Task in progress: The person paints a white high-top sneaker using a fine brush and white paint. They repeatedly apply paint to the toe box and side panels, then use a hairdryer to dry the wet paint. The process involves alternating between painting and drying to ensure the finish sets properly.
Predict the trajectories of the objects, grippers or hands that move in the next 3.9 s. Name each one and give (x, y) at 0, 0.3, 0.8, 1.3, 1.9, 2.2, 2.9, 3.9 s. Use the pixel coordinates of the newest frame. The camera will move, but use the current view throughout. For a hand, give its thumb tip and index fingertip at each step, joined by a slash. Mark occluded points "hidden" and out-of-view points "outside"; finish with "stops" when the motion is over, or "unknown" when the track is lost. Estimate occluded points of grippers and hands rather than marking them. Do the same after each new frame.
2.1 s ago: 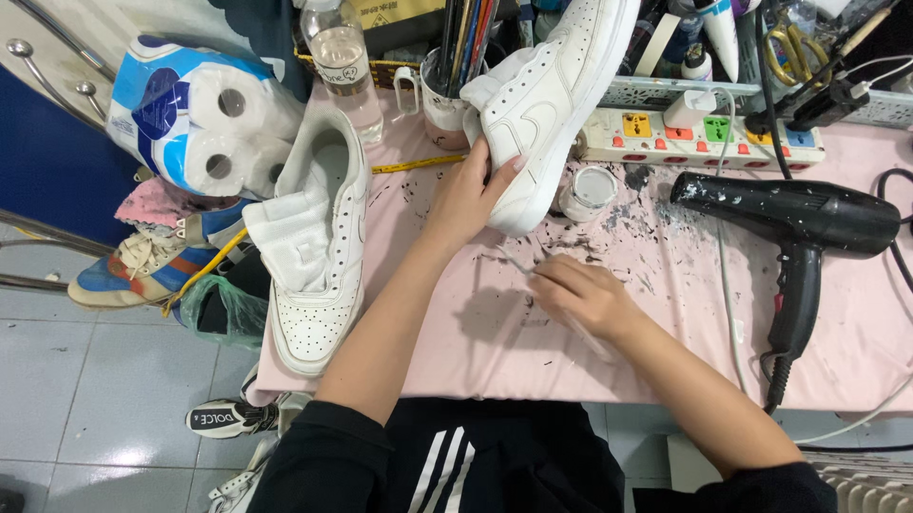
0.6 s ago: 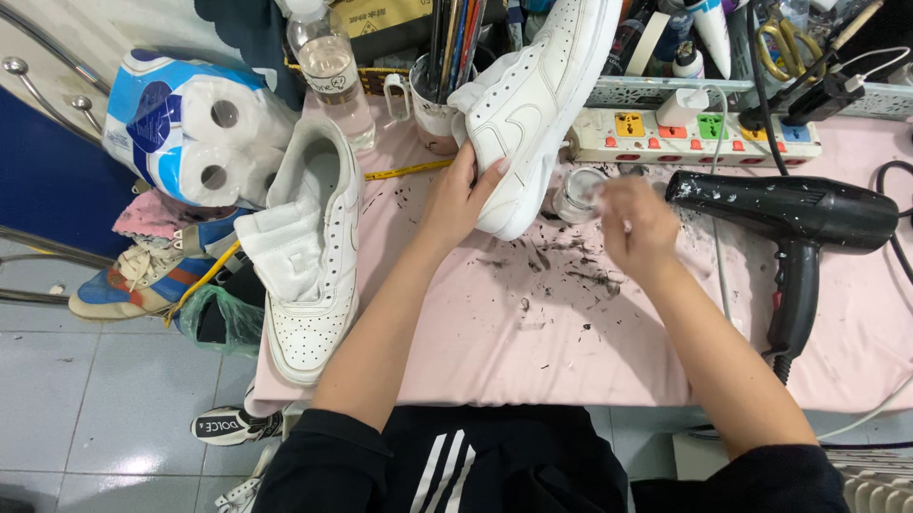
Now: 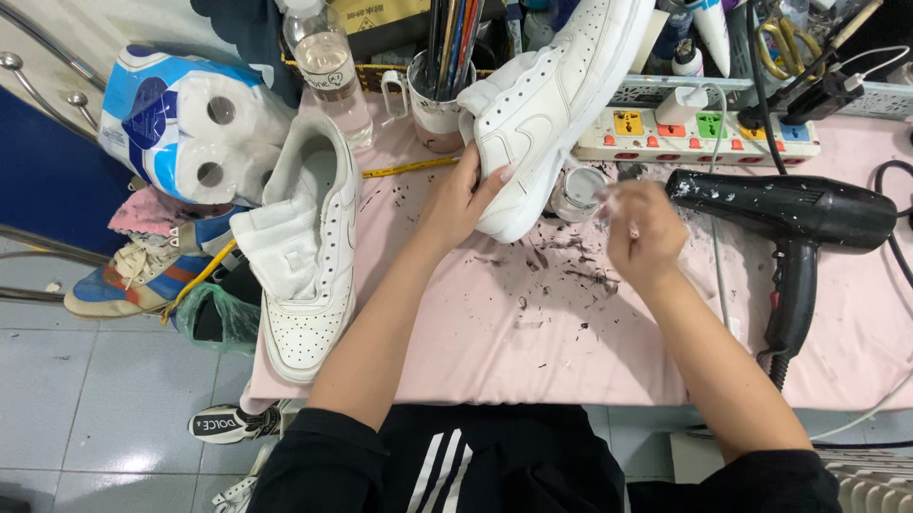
white Nike sneaker: (548, 111) (552, 114) (559, 116) (557, 117) (507, 142) (524, 151) (527, 154) (531, 154)
fine clear-handled paintbrush: (635, 228) (610, 295) (662, 245) (620, 250) (685, 166) (643, 188) (667, 212) (626, 272)
left hand: (507, 171)/(493, 128) (507, 174)/(491, 128) (507, 178)/(495, 137) (504, 179)/(493, 137) (470, 197)/(459, 159) (484, 207)/(471, 170) (487, 209)/(477, 176) (487, 208)/(477, 175)
right hand: (617, 201)/(617, 206) (576, 257)/(584, 263) (616, 218)/(611, 224) (598, 239)/(600, 241) (650, 162)/(655, 170) (611, 181)/(617, 184) (637, 202)/(641, 204) (600, 241)/(605, 244)

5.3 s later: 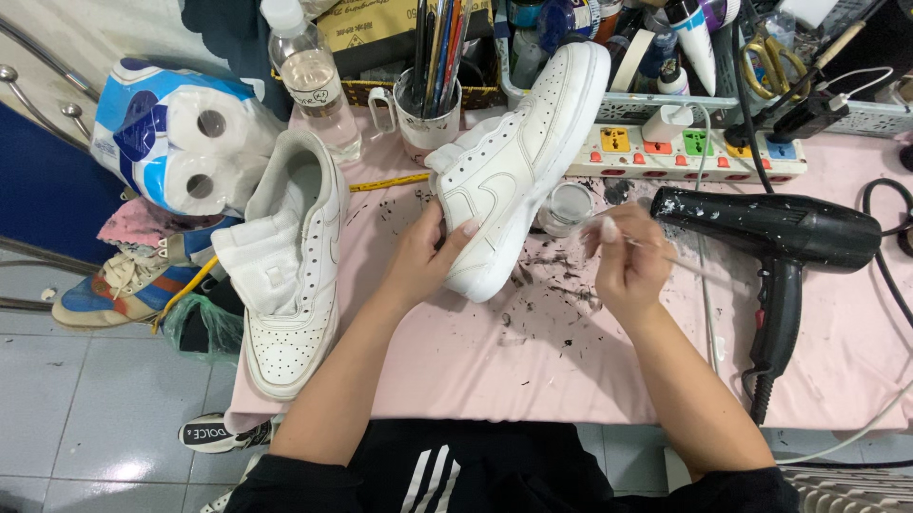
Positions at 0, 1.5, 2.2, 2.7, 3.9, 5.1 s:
white Nike sneaker: (516, 171) (515, 173) (517, 174) (521, 176) (515, 190) (496, 197)
fine clear-handled paintbrush: (649, 249) (656, 233) (630, 251) (649, 279) (824, 140) (639, 208)
right hand: (610, 224)/(610, 228) (612, 199)/(612, 210) (602, 220)/(601, 231) (607, 210)/(620, 220) (770, 109)/(755, 113) (604, 187)/(604, 192)

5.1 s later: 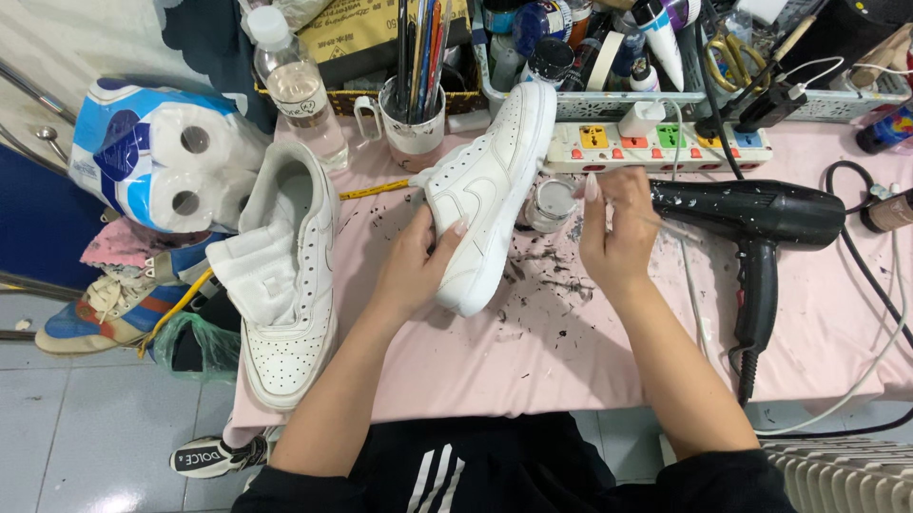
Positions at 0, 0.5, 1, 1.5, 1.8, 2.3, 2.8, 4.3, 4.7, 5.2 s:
fine clear-handled paintbrush: (628, 202) (603, 288) (586, 333) (651, 323) (597, 289) stops
black hair dryer: (753, 212) (753, 212) (753, 212) (753, 212) (753, 212) (757, 213) (762, 218) (627, 310) (635, 322) (648, 324)
right hand: (592, 185)/(592, 190) (573, 274)/(572, 280) (551, 301)/(553, 307) (639, 300)/(625, 302) (618, 280)/(609, 261) (738, 283)/(760, 281) (738, 298)/(771, 272) (688, 316)/(696, 314) (711, 306)/(719, 304) (716, 298)/(718, 291)

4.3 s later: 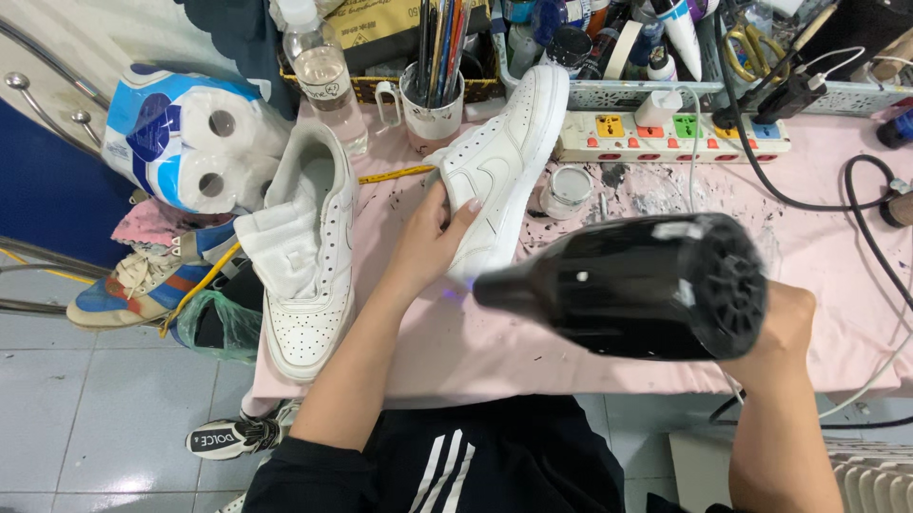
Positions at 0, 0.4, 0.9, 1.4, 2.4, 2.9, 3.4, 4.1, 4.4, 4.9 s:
black hair dryer: (639, 285) (647, 299) (660, 303) (691, 266) (713, 228) (735, 216) (740, 218) (729, 226) (755, 225) (724, 236)
right hand: (700, 295)/(708, 293) (723, 286)/(731, 284) (728, 281)/(730, 273) (716, 273)/(749, 240) (705, 260)/(760, 222) (713, 249)/(753, 224) (719, 241)/(760, 217) (718, 251)/(779, 218) (743, 247)/(807, 217) (723, 257)/(784, 223)

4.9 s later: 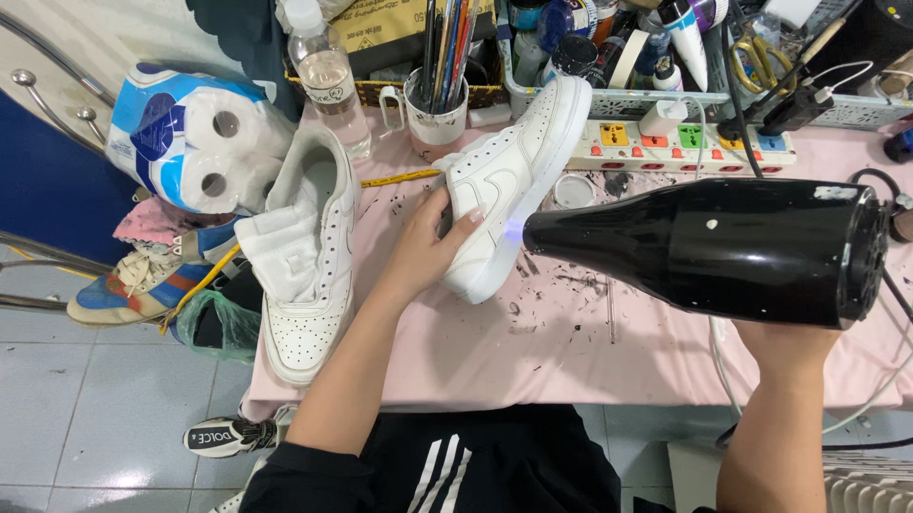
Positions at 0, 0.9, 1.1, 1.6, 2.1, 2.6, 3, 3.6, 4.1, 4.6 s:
black hair dryer: (725, 249) (771, 188) (790, 167) (785, 126) (789, 99) (791, 84) (819, 51) (704, 186) (637, 265) (695, 199)
left hand: (478, 217)/(463, 180) (474, 217)/(462, 182) (473, 217)/(461, 179) (476, 218)/(463, 186) (474, 218)/(463, 185) (459, 223)/(449, 194) (460, 228)/(450, 198) stops
right hand: (723, 269)/(785, 237) (746, 242)/(783, 232) (763, 239)/(791, 237) (775, 209)/(807, 188) (787, 192)/(833, 167) (798, 187)/(844, 161) (820, 160)/(873, 138) (728, 241)/(767, 219) (690, 295)/(713, 282) (720, 248)/(758, 233)

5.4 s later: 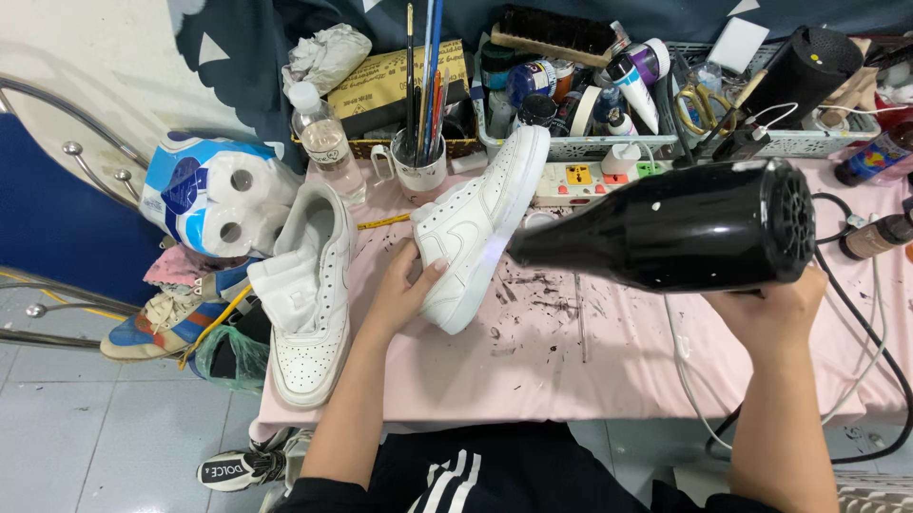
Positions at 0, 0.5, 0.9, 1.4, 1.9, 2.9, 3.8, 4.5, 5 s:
black hair dryer: (682, 228) (735, 105) (686, 168) (637, 245) (728, 121) (626, 264) (725, 144) (660, 245) (693, 219)
right hand: (696, 256)/(724, 246) (736, 184)/(771, 157) (706, 228)/(735, 209) (679, 278)/(700, 268) (734, 199)/(763, 181) (659, 301)/(680, 285) (724, 215)/(755, 204) (675, 285)/(703, 275) (693, 269)/(723, 262)

